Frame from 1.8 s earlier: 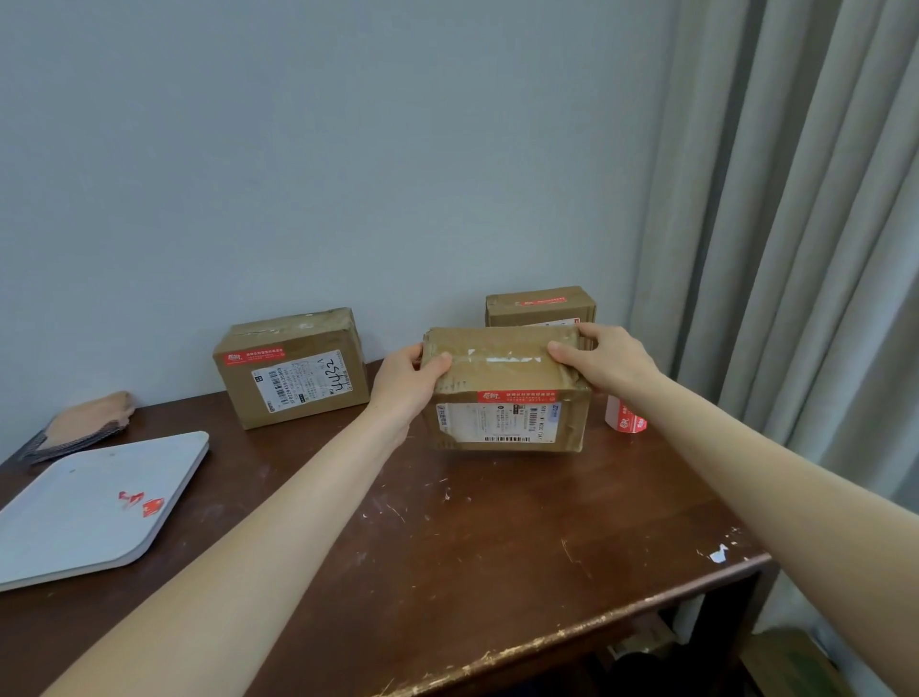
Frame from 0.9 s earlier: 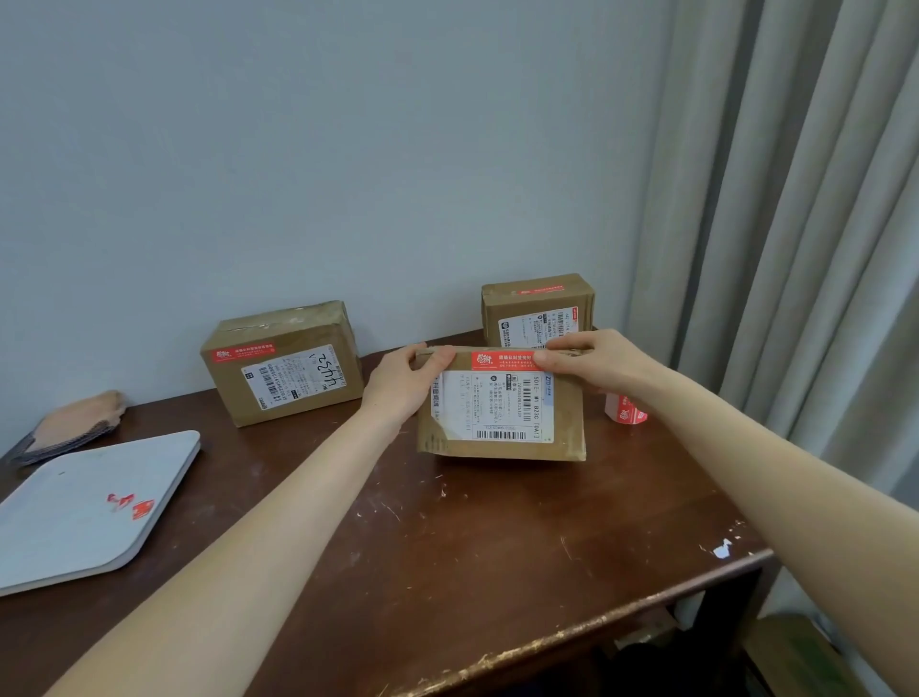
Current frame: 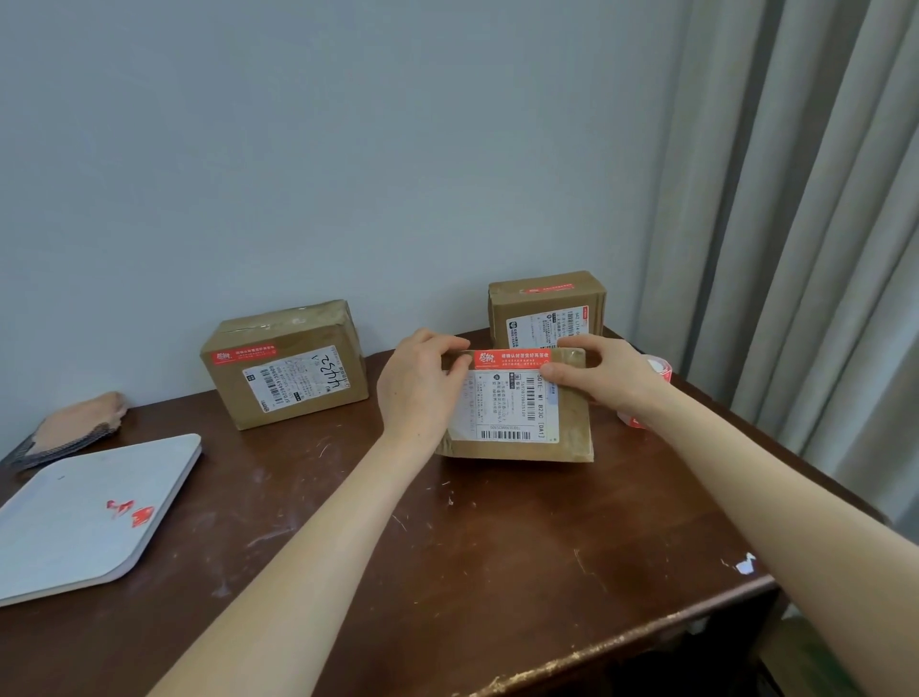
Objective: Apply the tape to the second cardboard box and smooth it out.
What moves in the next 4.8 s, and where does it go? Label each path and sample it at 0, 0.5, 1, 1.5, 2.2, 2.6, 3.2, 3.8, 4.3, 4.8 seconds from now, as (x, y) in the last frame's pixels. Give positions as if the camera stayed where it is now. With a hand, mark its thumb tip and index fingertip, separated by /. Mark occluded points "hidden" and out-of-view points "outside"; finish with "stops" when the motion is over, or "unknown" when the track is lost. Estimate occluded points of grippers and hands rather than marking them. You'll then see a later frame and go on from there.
left hand: (467, 346)/(465, 337) (478, 347)/(472, 340) (477, 342)/(472, 345) (473, 338)/(474, 351) (469, 343)/(469, 361) (471, 347)/(468, 366) (480, 353)/(477, 367) (484, 359)/(481, 370) (486, 362)/(482, 372) (485, 357)/(480, 365)

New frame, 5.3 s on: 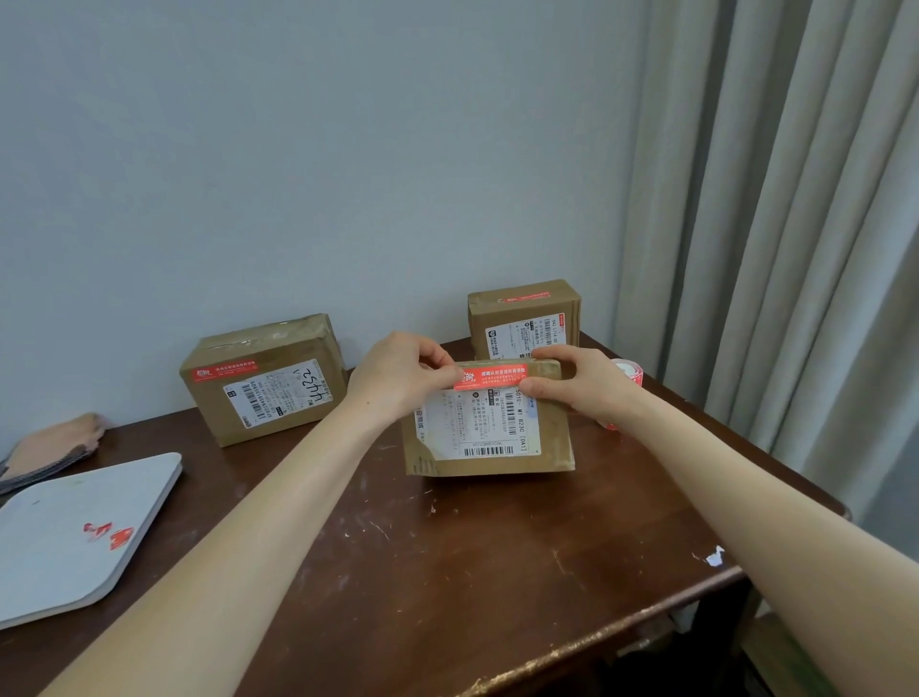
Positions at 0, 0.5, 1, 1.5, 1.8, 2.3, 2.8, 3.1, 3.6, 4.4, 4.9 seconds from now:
strip of red printed tape: (490, 377) (467, 372) (486, 341) (485, 352) (483, 370) (484, 384) (491, 370) (492, 379) (492, 384) (497, 388) (505, 388)
left hand: (465, 367)/(459, 376) (447, 366)/(445, 374) (465, 346)/(454, 340) (456, 346)/(453, 356) (458, 368)/(453, 375) (463, 379)/(459, 385) (472, 366)/(465, 371) (472, 376)/(468, 380) (469, 381)/(463, 372) (471, 383)/(459, 363) (495, 393)/(498, 373)
right hand: (516, 382)/(531, 347) (526, 399)/(536, 352) (518, 297)/(526, 333) (505, 339)/(515, 355) (504, 361)/(521, 379) (509, 373)/(525, 388) (517, 363)/(538, 376) (520, 374)/(535, 380) (520, 376)/(536, 385) (523, 382)/(538, 392) (521, 378)/(537, 381)

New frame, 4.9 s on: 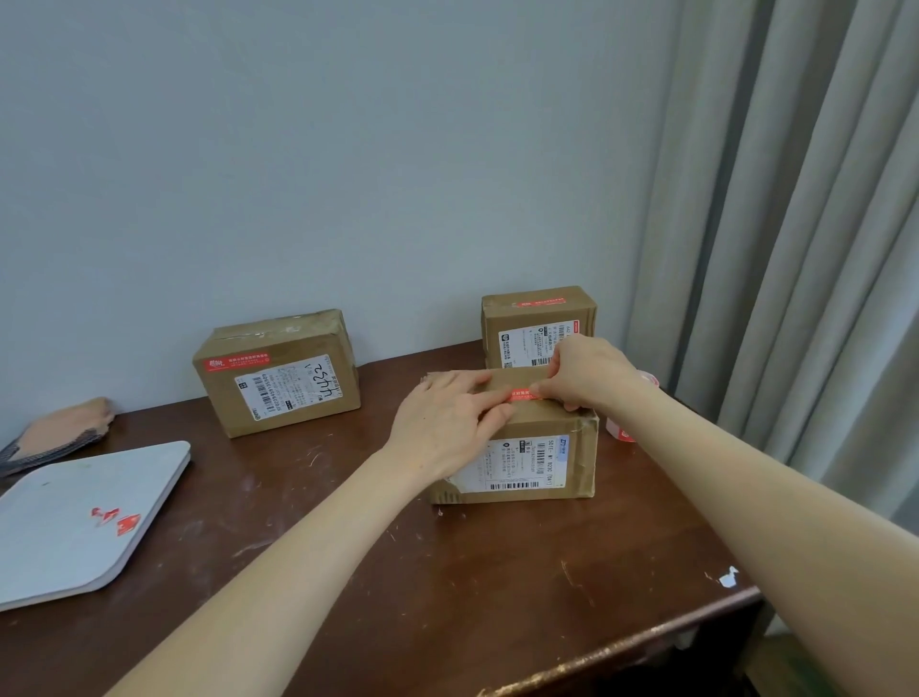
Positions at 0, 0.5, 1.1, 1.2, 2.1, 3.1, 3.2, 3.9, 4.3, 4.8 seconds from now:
left hand: (509, 398)/(512, 378) (509, 424)/(494, 375) (506, 439)/(489, 377) (508, 438)/(484, 377) (515, 435)/(492, 372) (510, 431)/(482, 372) (509, 430)/(500, 367) (501, 435)/(466, 387) (504, 433)/(476, 368) (505, 431)/(480, 371)
right hand: (536, 384)/(552, 388) (543, 368)/(540, 369) (513, 443)/(531, 387) (513, 443)/(537, 387) (505, 447)/(528, 378) (513, 438)/(536, 373) (514, 438)/(519, 368) (519, 444)/(542, 378) (515, 443)/(534, 367) (516, 440)/(532, 371)

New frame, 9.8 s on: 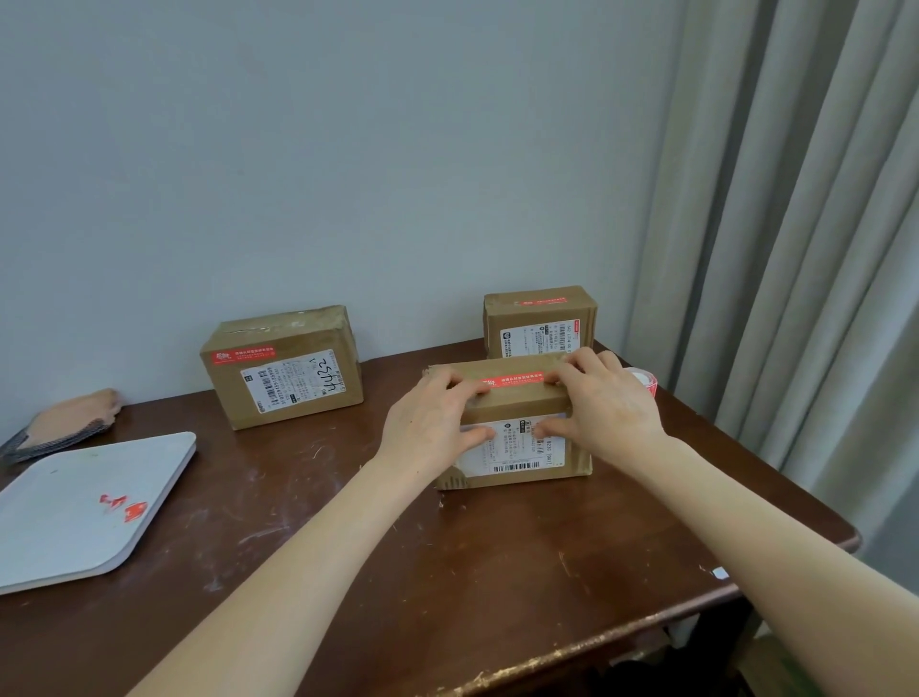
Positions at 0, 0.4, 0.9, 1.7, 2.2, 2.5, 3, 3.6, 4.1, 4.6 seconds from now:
cardboard box with white shipping label: (510, 420) (510, 420) (510, 420) (510, 420) (510, 420) (510, 420) (510, 420) (510, 420) (508, 418) (495, 376)
left hand: (497, 422)/(488, 374) (503, 423)/(500, 369) (506, 429)/(495, 362) (500, 421)/(488, 370) (500, 423)/(489, 370) (496, 421)/(487, 367) (496, 421)/(492, 369) (495, 421)/(479, 365) (469, 430)/(411, 370) (433, 360)/(414, 352)
right hand: (529, 425)/(543, 371) (522, 428)/(524, 365) (517, 434)/(525, 359) (531, 421)/(538, 369) (533, 423)/(543, 373) (533, 422)/(537, 360) (530, 422)/(535, 365) (532, 424)/(541, 356) (538, 434)/(579, 353) (544, 353)/(570, 337)

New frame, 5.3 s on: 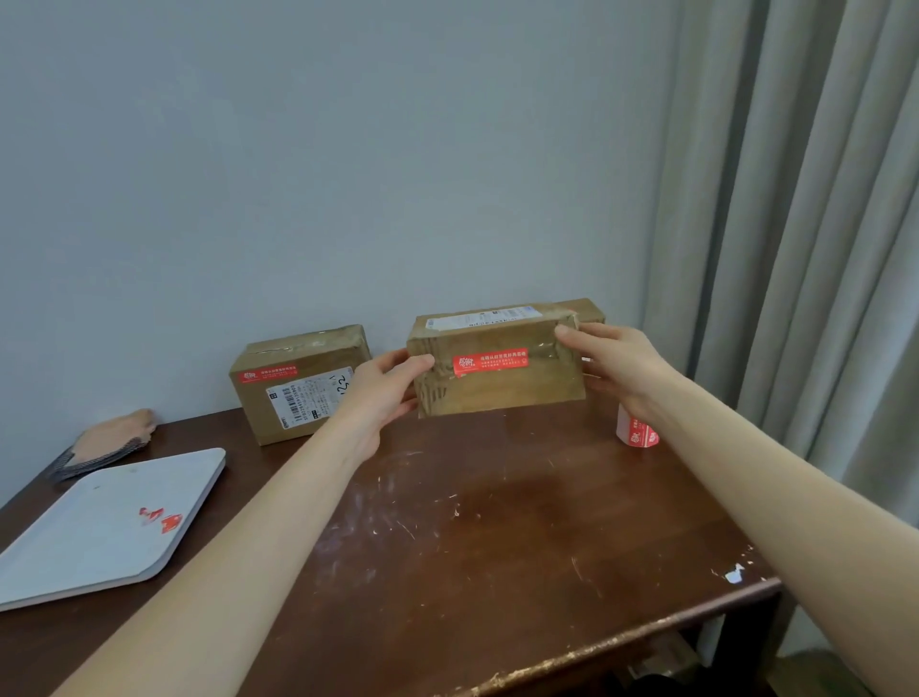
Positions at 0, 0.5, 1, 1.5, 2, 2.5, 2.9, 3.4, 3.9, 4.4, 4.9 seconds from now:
cardboard box with white shipping label: (497, 361) (495, 357) (502, 358) (505, 362) (504, 364) (507, 403) stops
left hand: (430, 358)/(427, 351) (459, 356)/(418, 343) (452, 359)/(426, 353) (455, 360)/(429, 355) (461, 344)/(428, 356) (454, 379)/(436, 367) (457, 396)/(450, 363) (462, 394)/(461, 392) (461, 397)/(458, 399) (458, 386)/(463, 390) (440, 411)/(465, 396)
right hand: (553, 334)/(553, 332) (535, 334)/(555, 331) (519, 347)/(575, 319) (526, 346)/(576, 330) (529, 340)/(582, 334) (533, 368)/(583, 351) (541, 372)/(575, 350) stops

